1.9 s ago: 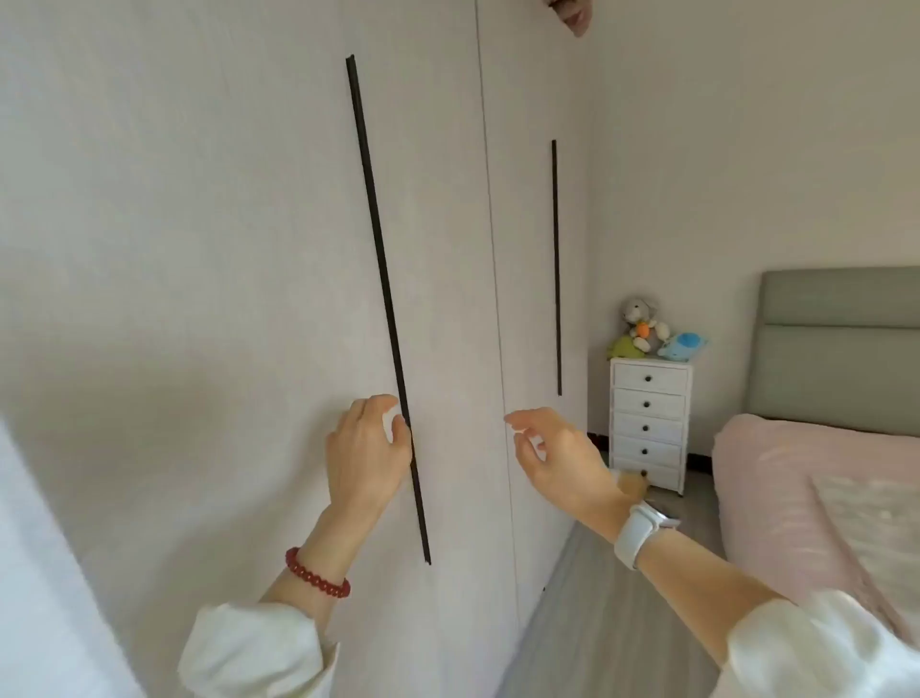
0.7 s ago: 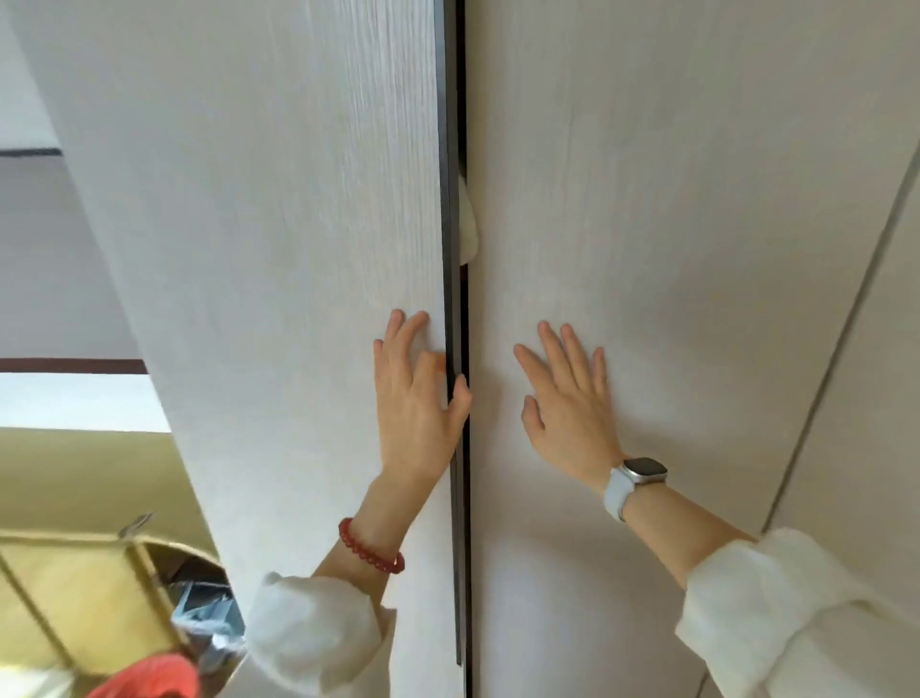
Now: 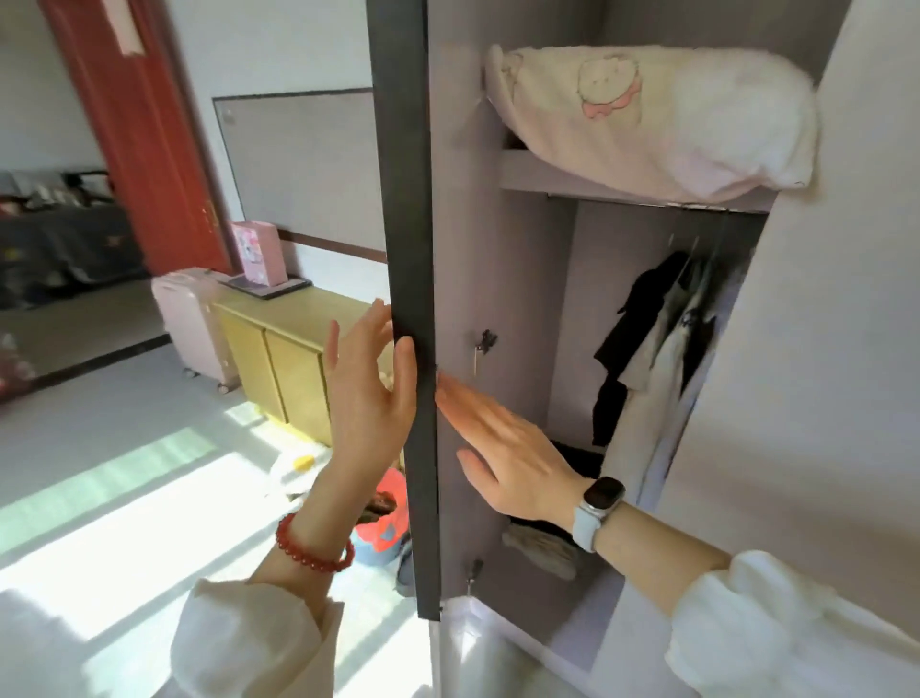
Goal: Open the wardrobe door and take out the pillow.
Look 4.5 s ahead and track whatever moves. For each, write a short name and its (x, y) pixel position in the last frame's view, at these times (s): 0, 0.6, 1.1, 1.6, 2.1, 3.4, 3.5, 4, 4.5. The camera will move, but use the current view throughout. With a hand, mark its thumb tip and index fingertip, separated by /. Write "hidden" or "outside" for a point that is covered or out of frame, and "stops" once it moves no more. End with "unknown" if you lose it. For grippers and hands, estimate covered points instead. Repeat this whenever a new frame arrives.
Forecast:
light wood wardrobe door with long black handle: (431, 302) (384, 276) stops
plain light wood wardrobe door: (819, 389) (819, 389) (819, 389) outside outside outside stops
white and pink cartoon-print pillow: (654, 122) (654, 122) (654, 122) (654, 122) (654, 122) (654, 122) (632, 98) (606, 95) (655, 174)
left hand: (401, 339)/(400, 310) (358, 388)/(364, 350) (686, 307)/(687, 274) (758, 346)/(753, 281) (880, 494)/outside (845, 187)/(882, 139) (741, 185)/(766, 110) (596, 139)/(619, 107) (596, 303)/(647, 267)
right hand: (460, 442)/(434, 379) (455, 405)/(433, 383) (785, 365)/(773, 327) (826, 411)/(824, 360) outside outside (875, 219)/(916, 147) (707, 164)/(737, 110) (762, 381)/(793, 307)

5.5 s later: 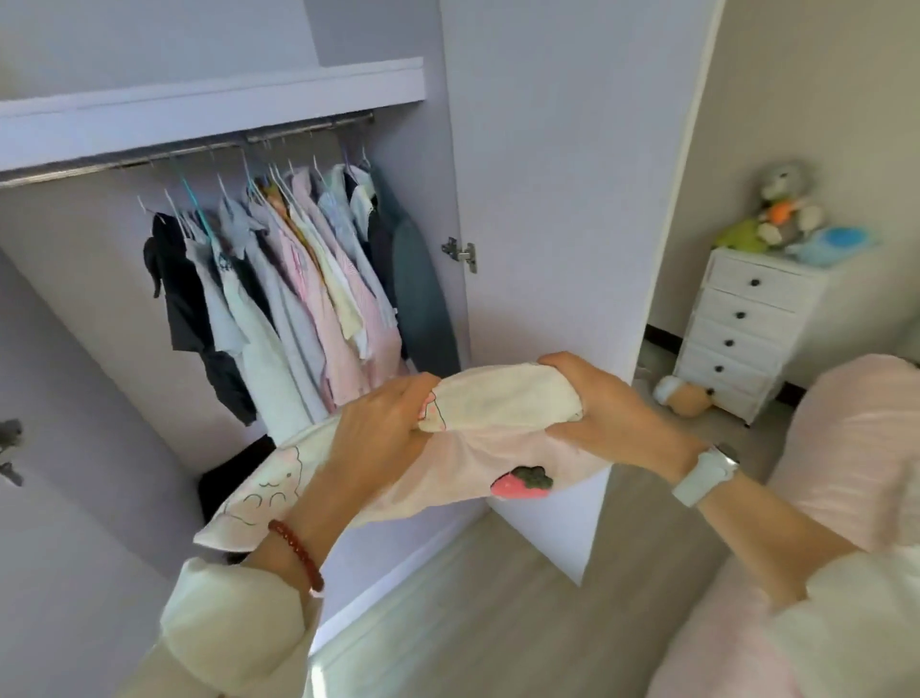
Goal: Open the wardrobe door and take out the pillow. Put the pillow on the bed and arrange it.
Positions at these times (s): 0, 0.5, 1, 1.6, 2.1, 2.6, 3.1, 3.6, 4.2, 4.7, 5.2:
light wood wardrobe door with long black handle: (72, 590) (72, 590) (72, 590) (72, 590) (72, 590) outside outside (124, 384) (137, 323) (143, 372) (143, 372)
plain light wood wardrobe door: (561, 230) (561, 230) (555, 231) (403, 263) (391, 291) stops
white and pink cartoon-print pillow: (438, 453) (586, 538) (526, 473) (383, 581) (336, 675) outside outside (409, 601) (436, 491) (393, 489) outside
left hand: (424, 422)/(432, 401) (558, 447)/(561, 447) (518, 446)/(524, 445) (350, 552)/(377, 530) (319, 627)/(322, 603) outside outside (337, 496)/(289, 454) (315, 399)/(296, 348) (343, 423)/(328, 403) outside
right hand: (539, 420)/(527, 365) (648, 372)/(655, 330) (601, 332)/(623, 287) (392, 424)/(369, 388) (388, 569)/(361, 574) (323, 647)/(305, 677) (345, 625)/(326, 654) (423, 533)/(407, 548) (456, 451)/(449, 465) (424, 449)/(404, 462) (170, 664)/(142, 696)

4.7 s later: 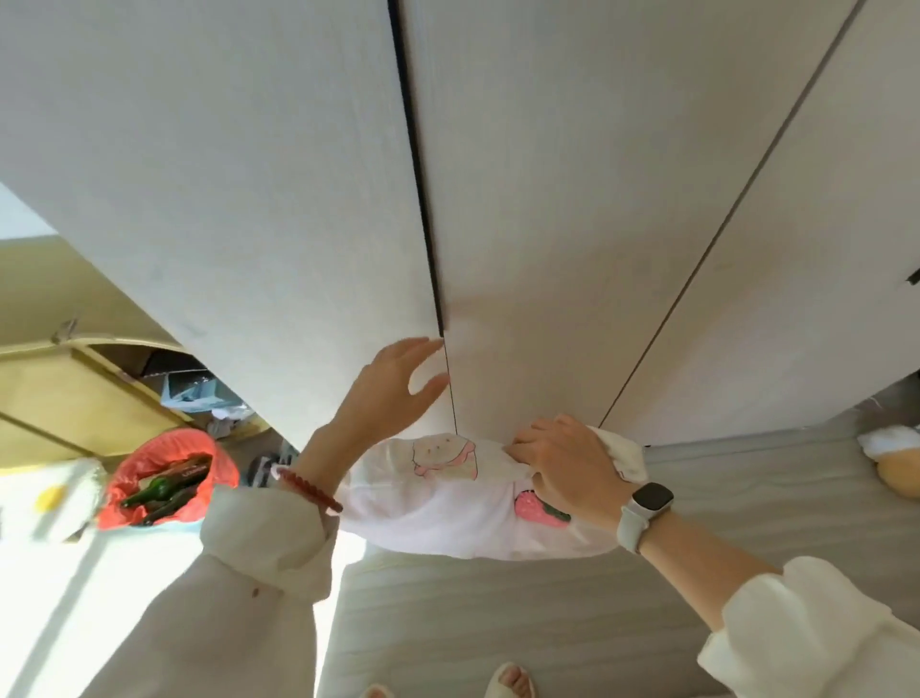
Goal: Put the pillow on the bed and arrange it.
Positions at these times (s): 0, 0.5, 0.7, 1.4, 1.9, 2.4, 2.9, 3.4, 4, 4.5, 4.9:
white and pink cartoon-print pillow: (467, 504) (123, 671) outside hidden hidden hidden hidden hidden hidden hidden hidden
left hand: (445, 374)/(439, 334) (80, 669)/(100, 622) outside unknown
right hand: (532, 454)/(499, 451) (181, 565)/(157, 573) outside unknown

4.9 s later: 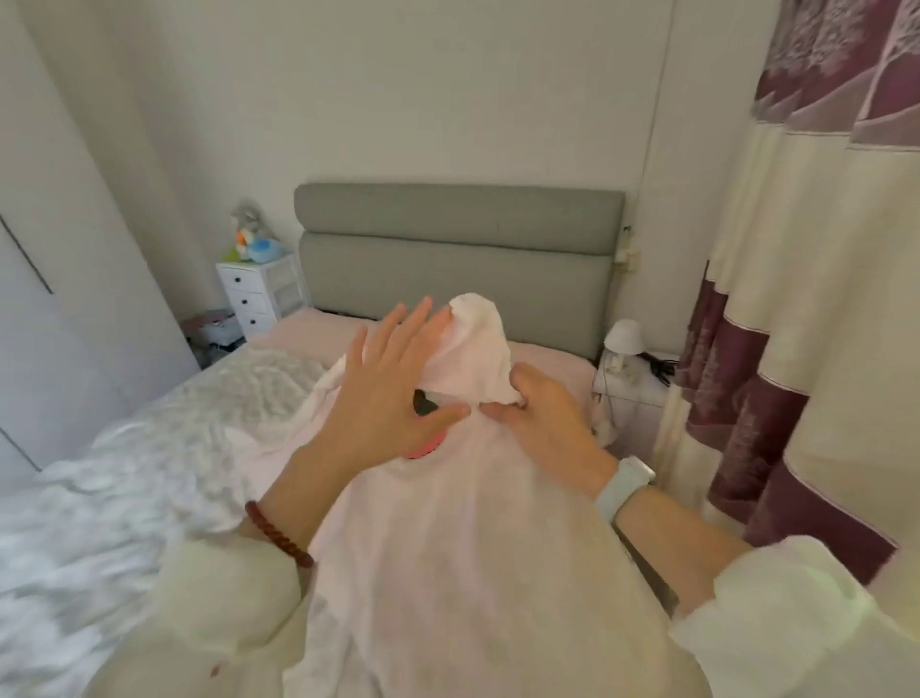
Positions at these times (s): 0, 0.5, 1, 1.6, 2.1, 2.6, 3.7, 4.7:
white and pink cartoon-print pillow: (467, 525) (515, 352) (491, 325) (516, 286) (509, 257) (494, 316) (490, 336) (481, 327)
left hand: (470, 404)/(443, 303) (465, 287)/(473, 279) (476, 294)/(483, 255) (479, 285)/(488, 277) (455, 282)/(456, 277) (490, 349)/(475, 355) (478, 366)/(464, 384) (482, 357)/(463, 370)
right hand: (479, 402)/(496, 405) (527, 374)/(531, 327) (504, 297)/(502, 294) (532, 288)/(533, 289) (506, 274)/(501, 274) (534, 331)/(530, 330) (522, 332)/(525, 336) (507, 328)/(509, 324)

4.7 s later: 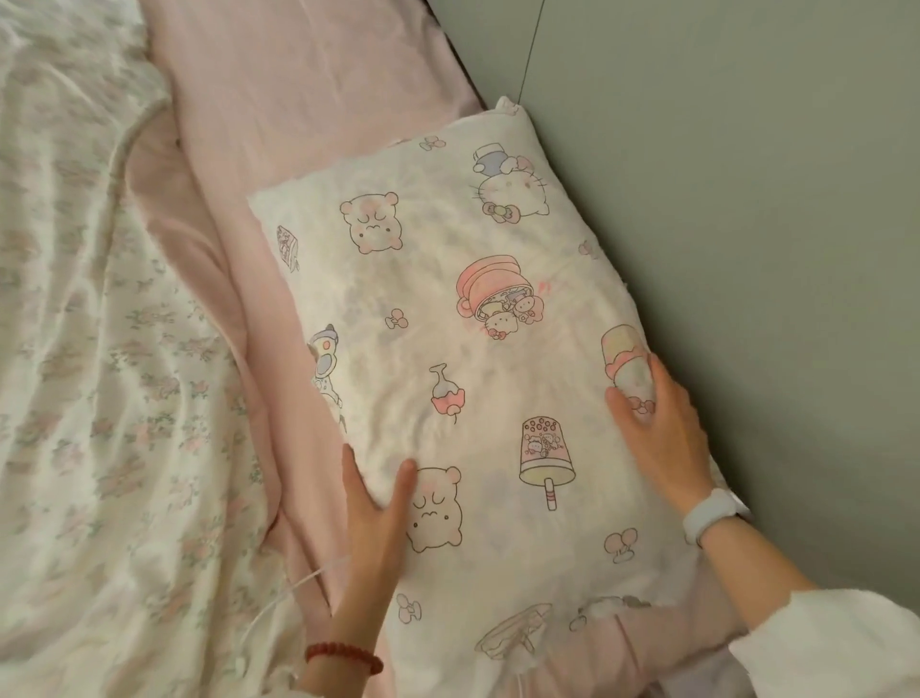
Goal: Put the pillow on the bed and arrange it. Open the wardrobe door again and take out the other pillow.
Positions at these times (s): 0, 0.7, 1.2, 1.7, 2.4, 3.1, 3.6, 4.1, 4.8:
white and pink cartoon-print pillow: (482, 374) (485, 370) (591, 284) stops
left hand: (410, 458)/(346, 436) (445, 481)/(377, 451) outside unknown
right hand: (611, 388)/(646, 356) (674, 464)/(698, 427) outside unknown

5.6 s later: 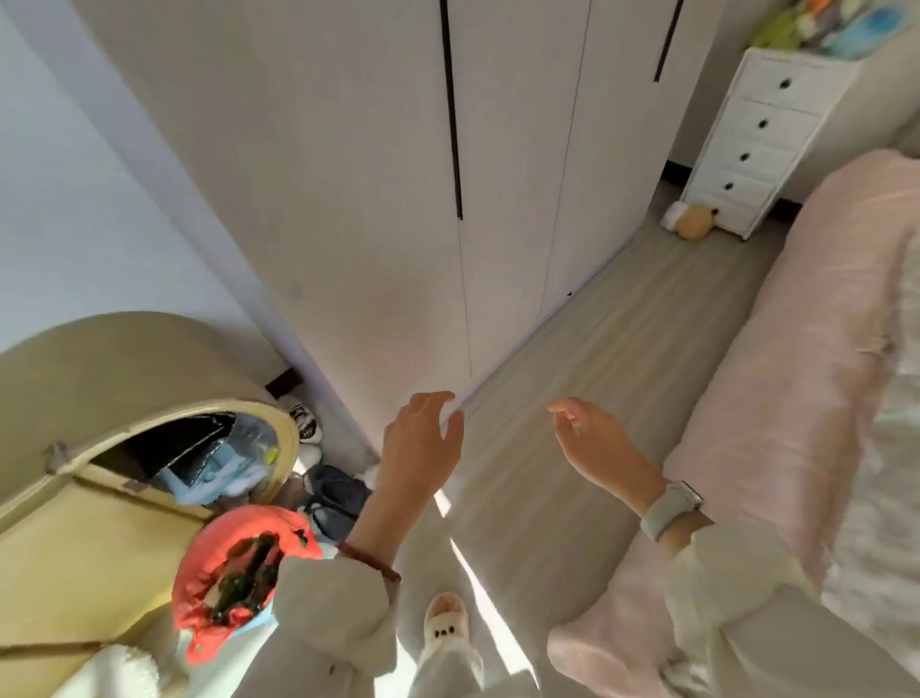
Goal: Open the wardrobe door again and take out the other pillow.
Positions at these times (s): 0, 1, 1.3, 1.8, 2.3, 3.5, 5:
light wood wardrobe door with long black handle: (607, 144) (607, 144) (607, 144) outside outside outside hidden
plain light wood wardrobe door: (668, 108) (668, 108) (668, 108) (668, 108) (668, 108) (668, 108) outside
left hand: (456, 410)/(451, 393) (742, 22)/(741, 22) outside outside outside outside outside
right hand: (558, 417)/(549, 407) (780, 87)/(771, 87) outside outside outside outside outside

